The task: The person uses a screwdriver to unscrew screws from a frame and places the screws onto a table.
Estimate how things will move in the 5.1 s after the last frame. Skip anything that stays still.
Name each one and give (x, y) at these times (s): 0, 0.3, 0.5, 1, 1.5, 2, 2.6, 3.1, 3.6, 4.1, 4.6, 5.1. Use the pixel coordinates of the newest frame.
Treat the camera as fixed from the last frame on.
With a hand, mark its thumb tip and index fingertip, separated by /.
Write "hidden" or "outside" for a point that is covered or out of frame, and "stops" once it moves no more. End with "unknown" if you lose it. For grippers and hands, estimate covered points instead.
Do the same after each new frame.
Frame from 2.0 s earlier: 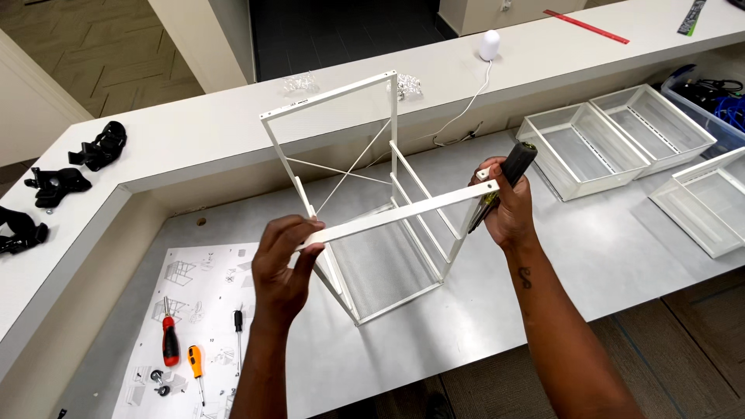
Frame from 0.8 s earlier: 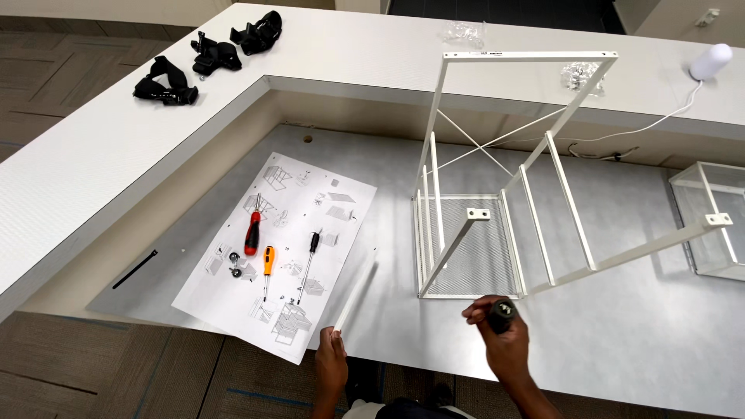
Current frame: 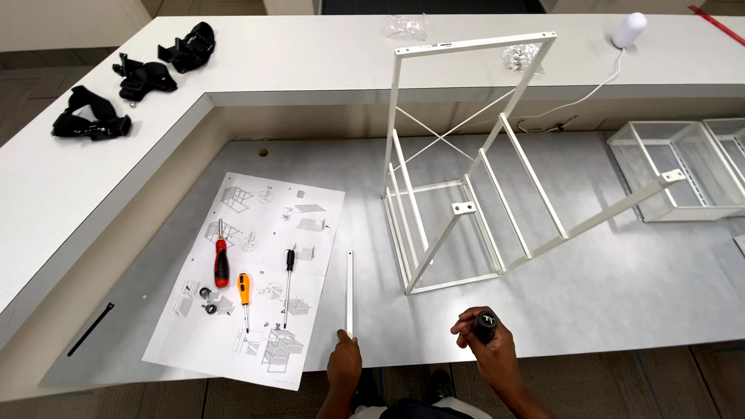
white metal drawer frame: (477, 180) (477, 180) (477, 180) (474, 180) (482, 198) (507, 230) (515, 229) (521, 223) (492, 220) (451, 221) (456, 217) (483, 219)
short white metal bar: (349, 296) (351, 293) (352, 293) (354, 291) (363, 308) stops
black and yellow-green screwdriver: (484, 325) (475, 320) (472, 299) (442, 266) (482, 300) (588, 355) (619, 339) (632, 324) (650, 227) (560, 162) (547, 153) (637, 274)
left hand: (356, 336)/(345, 336) (358, 332)/(348, 335) (356, 331)/(344, 336) (363, 318)/(360, 320) (362, 250)/(363, 252) (398, 188)/(403, 193) (460, 200)/(442, 190) (453, 214)/(457, 197) (444, 262)/(429, 261) (452, 283)/(439, 296) (473, 288)/(462, 297) (580, 316)/(576, 299)
right hand: (461, 324)/(461, 320) (454, 317)/(457, 313) (448, 294)/(451, 281) (425, 261)/(431, 251) (464, 290)/(463, 282) (564, 337)/(568, 331) (603, 325)/(606, 322) (623, 320)/(627, 314) (638, 225)/(638, 217) (541, 157)/(545, 143) (527, 148)/(534, 120) (621, 256)/(602, 241)

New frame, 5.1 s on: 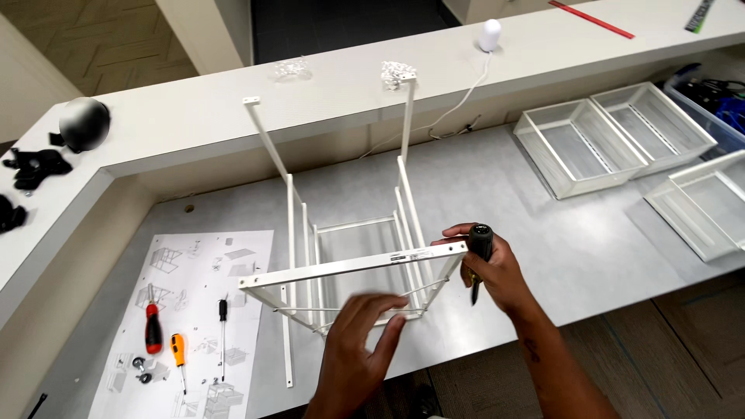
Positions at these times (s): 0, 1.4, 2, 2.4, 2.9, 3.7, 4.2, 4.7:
white metal drawer frame: (353, 233) (363, 237) (357, 236) (366, 221) (364, 221) (353, 224) stops
black and yellow-green screwdriver: (478, 256) (474, 257) (483, 265) (482, 231) (416, 333) (335, 350) (332, 349) (329, 348)
left hand: (401, 310)/(404, 294) (464, 254)/(443, 246) (259, 296)/(232, 265) (286, 273)/(272, 240) (320, 331)/(324, 327) (300, 301)/(301, 273) (300, 295)/(319, 281) (301, 291)/(322, 287)
right hand: (458, 243)/(449, 231) (450, 250)/(450, 245) (455, 253)/(460, 254) (455, 223)/(468, 232) (424, 319)/(416, 316) (333, 367)/(337, 341) (329, 365)/(334, 338) (341, 354)/(314, 354)

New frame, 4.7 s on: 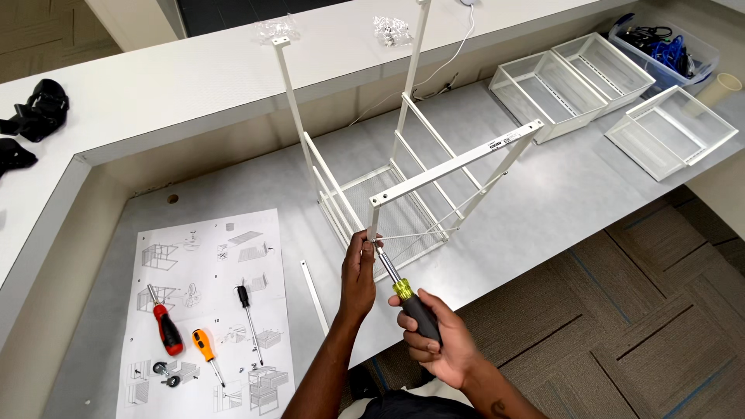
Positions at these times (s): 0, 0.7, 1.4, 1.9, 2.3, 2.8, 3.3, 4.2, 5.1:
white metal drawer frame: (396, 175) (397, 173) (398, 170) (398, 170) (399, 167) (401, 172) (372, 194) (361, 196) (359, 197)
black and yellow-green screwdriver: (404, 291) (404, 290) (404, 287) (409, 283) (410, 284) (478, 283) (483, 263) (483, 255) (476, 255)
left hand: (366, 242)/(380, 238) (368, 240)/(381, 233) (369, 238)/(383, 232) (369, 236)/(382, 231) (371, 238)/(383, 231) (441, 270)/(440, 268) (465, 242)/(445, 223) (468, 233)/(452, 222) (466, 231)/(454, 219)
right hand: (419, 294)/(390, 300) (422, 294)/(393, 299) (403, 297)/(412, 295) (426, 284)/(407, 294) (421, 286)/(404, 295) (480, 287)/(468, 293) (484, 263)/(477, 268) (486, 254)/(477, 260) (478, 253)/(477, 264)

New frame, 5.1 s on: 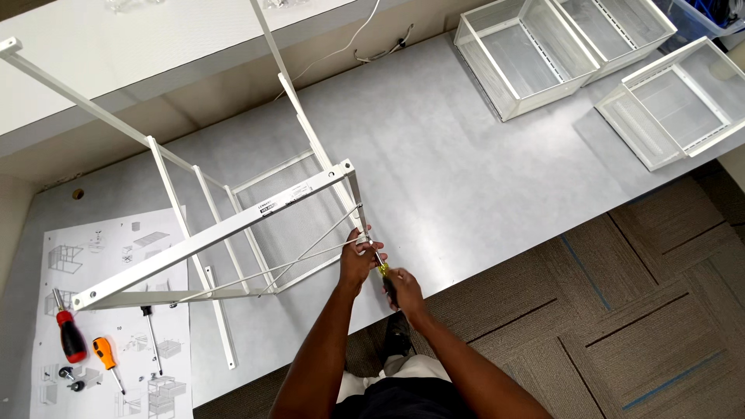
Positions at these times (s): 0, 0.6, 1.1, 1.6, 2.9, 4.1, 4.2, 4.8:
white metal drawer frame: (244, 207) (248, 200) (246, 195) (249, 194) (255, 224) (252, 220) (251, 221) (252, 209)
black and yellow-green screwdriver: (384, 272) (382, 269) (385, 266) (387, 263) (387, 289) (380, 289) (382, 284) (383, 278)
left hand: (375, 244)/(367, 226) (374, 239)/(368, 223) (374, 237)/(368, 220) (373, 234)/(367, 218) (373, 260)/(369, 243) (369, 260)/(365, 243) (371, 258)/(365, 241) (372, 249)/(367, 232)
right hand: (384, 272)/(385, 281) (383, 269)/(377, 280) (386, 266)/(384, 278) (386, 263)/(390, 275) (386, 293)/(378, 297) (382, 287)/(373, 303) (380, 286)/(379, 298) (397, 282)/(376, 294)

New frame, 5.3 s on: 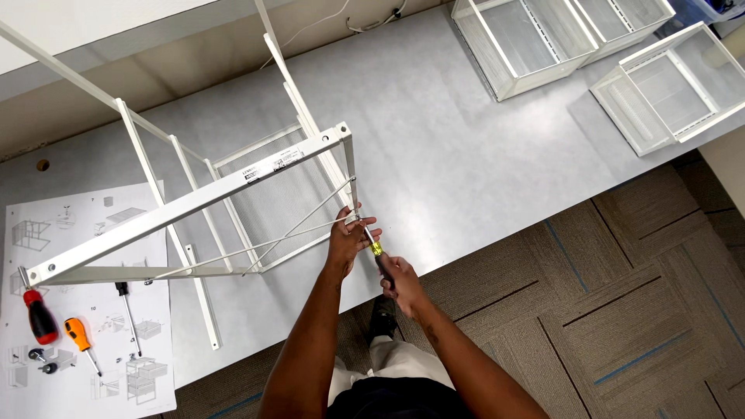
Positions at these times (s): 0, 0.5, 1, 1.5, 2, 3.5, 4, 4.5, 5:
white metal drawer frame: (233, 180) (234, 178) (232, 176) (231, 175) (232, 187) (276, 170) (273, 168) (286, 170) (282, 164)
black and yellow-green screwdriver: (377, 250) (378, 250) (379, 247) (379, 245) (376, 241) (258, 324) (257, 320) (264, 321) (261, 326)
left hand: (362, 223)/(357, 206) (362, 220)/(357, 204) (361, 218)/(356, 203) (361, 216)/(354, 202) (360, 227)/(350, 213) (238, 290)/(234, 271) (239, 288)/(237, 267) (255, 301)/(249, 274) (252, 293)/(246, 270)
right hand: (385, 253)/(383, 266) (379, 250)/(382, 263) (381, 246)/(379, 257) (380, 248)/(380, 255) (372, 255)/(381, 247) (252, 329)/(251, 331) (260, 316)/(245, 330) (251, 330)/(259, 332) (262, 336)/(260, 339)

